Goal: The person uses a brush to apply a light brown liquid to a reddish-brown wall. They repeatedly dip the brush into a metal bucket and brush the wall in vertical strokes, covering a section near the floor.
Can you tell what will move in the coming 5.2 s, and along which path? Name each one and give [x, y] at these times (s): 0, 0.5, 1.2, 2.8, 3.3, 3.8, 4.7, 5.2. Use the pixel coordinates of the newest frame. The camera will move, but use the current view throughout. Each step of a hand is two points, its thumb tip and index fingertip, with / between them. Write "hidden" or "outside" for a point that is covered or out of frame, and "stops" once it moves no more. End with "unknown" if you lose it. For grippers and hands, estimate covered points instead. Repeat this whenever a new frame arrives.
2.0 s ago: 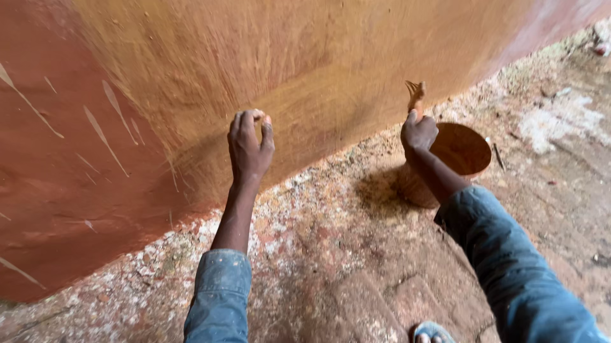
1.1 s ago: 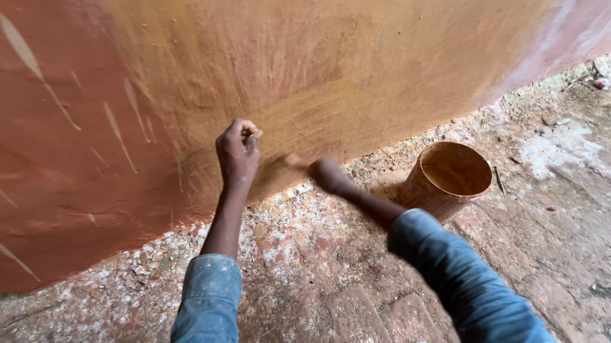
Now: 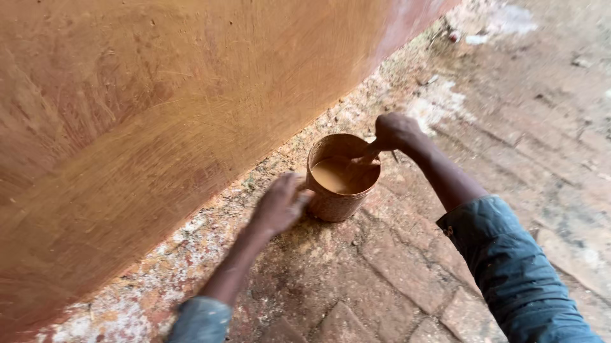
paint brush with orange handle: [367, 156] [344, 177] [307, 104] [264, 147] [52, 335] [218, 174] [110, 316] [246, 164]
left hand: [310, 192]/[298, 173] [317, 216]/[311, 184] [131, 232]/[109, 207] [117, 234]/[97, 216] [89, 235]/[67, 219] [120, 227]/[99, 210] [110, 238]/[92, 223] [124, 241]/[110, 230]
right hand: [366, 154]/[389, 150] [338, 185]/[348, 171] [319, 98]/[334, 115] [266, 158]/[272, 174] [94, 335]/[113, 326] [233, 182]/[237, 181] [104, 325]/[132, 318] [256, 176]/[265, 191]

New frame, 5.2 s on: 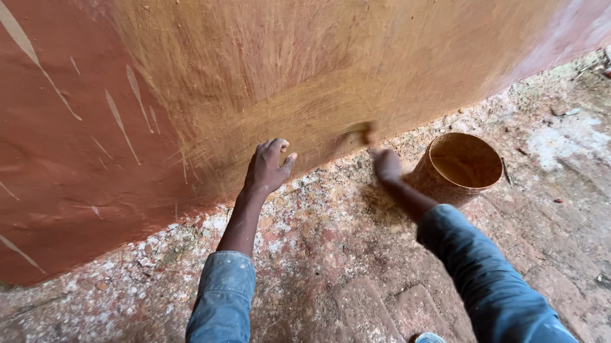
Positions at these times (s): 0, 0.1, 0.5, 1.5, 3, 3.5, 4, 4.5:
paint brush with orange handle: [369, 137] [407, 138] [321, 163] [482, 164] [232, 131] [240, 110] [410, 66] [378, 84]
left hand: [293, 158]/[285, 148] [292, 158]/[284, 149] [289, 155]/[282, 146] [436, 188]/[434, 162] [142, 103]/[139, 98] [180, 80]/[179, 75] [209, 36]/[208, 39] outside
right hand: [374, 150]/[377, 165] [403, 145]/[402, 159] [329, 173]/[337, 184] [481, 163]/[505, 167] [249, 153]/[253, 154] [254, 121]/[256, 120] [388, 87]/[382, 96] [205, 178]/[213, 179]

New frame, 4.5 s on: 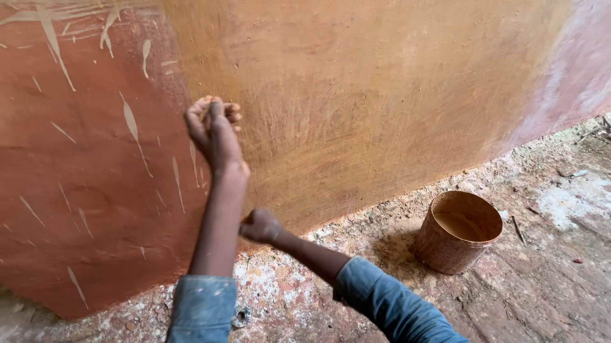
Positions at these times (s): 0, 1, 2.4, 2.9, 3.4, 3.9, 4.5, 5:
paint brush with orange handle: [383, 152] [341, 175] [284, 228] [378, 134] [293, 163] [259, 201] [375, 131] [230, 210]
left hand: [216, 99]/[215, 100] [310, 148]/[307, 146] [276, 144]/[274, 142] [277, 152]/[275, 148] [265, 147]/[266, 142] [261, 146]/[260, 144] [264, 147]/[264, 143] [271, 151]/[271, 149]
right hand: [237, 227]/[242, 229] [346, 189]/[347, 192] [298, 234]/[299, 231] [374, 153]/[379, 160] [296, 188]/[301, 185] [260, 209]/[261, 211] [360, 145]/[365, 149] [254, 227]/[260, 235]

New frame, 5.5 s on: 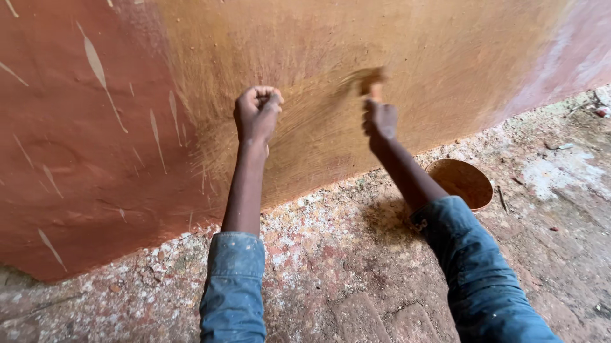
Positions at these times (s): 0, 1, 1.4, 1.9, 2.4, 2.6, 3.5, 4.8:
paint brush with orange handle: [374, 89] [273, 117] [364, 62] [263, 158] [274, 126] [305, 49] [319, 165] [450, 148]
left hand: [276, 98]/[276, 96] [217, 89]/[221, 93] [224, 88]/[228, 92] [219, 93]/[222, 95] [221, 93]/[224, 96] [219, 96]/[223, 99] [307, 108]/[302, 112] [393, 162]/[399, 134]
right hand: [368, 100]/[365, 109] [273, 125]/[291, 141] [348, 81]/[347, 92] [265, 173]/[268, 180] [276, 129]/[288, 149] [304, 79]/[310, 101] [329, 169]/[343, 173] [459, 147]/[473, 154]

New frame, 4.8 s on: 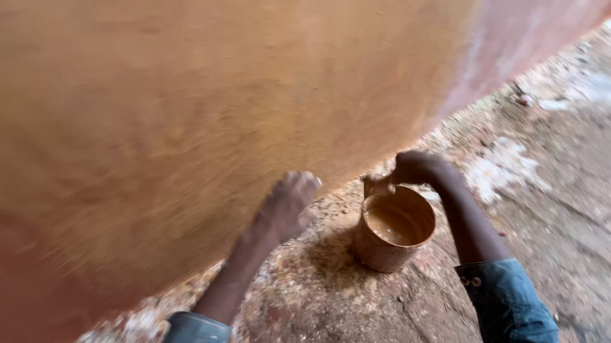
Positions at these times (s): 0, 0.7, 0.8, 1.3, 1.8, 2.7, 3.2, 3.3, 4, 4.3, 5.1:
paint brush with orange handle: [380, 183] [298, 153] [282, 147] [184, 111] [224, 119] [330, 77] [282, 105] [272, 110] [211, 146] [150, 316] [136, 225]
left hand: [312, 218]/[314, 185] outside outside outside [47, 160]/[27, 140] [63, 152]/[71, 139] [170, 156]/[165, 138] [172, 158]/[166, 140] outside/[10, 169] outside outside
right hand: [388, 181]/[404, 186] [41, 227]/[66, 221] outside/[24, 245] [199, 114]/[212, 134] [232, 133]/[236, 147] [317, 99]/[323, 109] [204, 242]/[205, 242] [204, 240]/[203, 237] [233, 176]/[231, 175] [166, 299]/[170, 302] [162, 252]/[169, 227]

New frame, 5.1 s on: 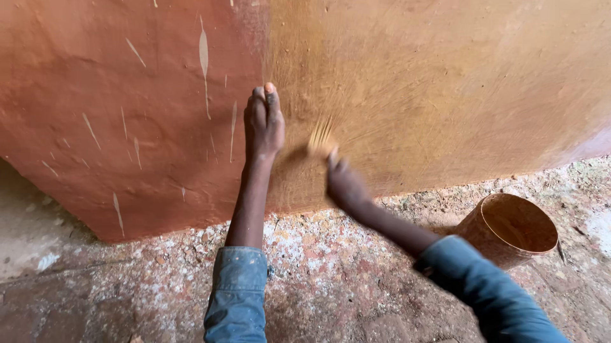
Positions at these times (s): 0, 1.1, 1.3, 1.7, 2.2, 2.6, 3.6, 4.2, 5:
paint brush with orange handle: [322, 148] [300, 169] [299, 197] [297, 61] [279, 194] [331, 107] [301, 194] [551, 178] [524, 239]
left hand: [267, 85]/[275, 104] [246, 92]/[262, 101] [250, 88]/[265, 97] [230, 85]/[247, 91] [236, 94]/[244, 102] [258, 114]/[258, 116] [313, 94]/[318, 97] [455, 167]/[452, 161] [482, 236]/[480, 214]
right hand: [334, 173]/[341, 158] [305, 192]/[310, 179] [298, 208]/[306, 203] [313, 104]/[320, 73] [289, 208]/[281, 204] [355, 121]/[360, 125] [303, 198]/[298, 198] [563, 188]/[562, 188] [515, 227]/[527, 234]

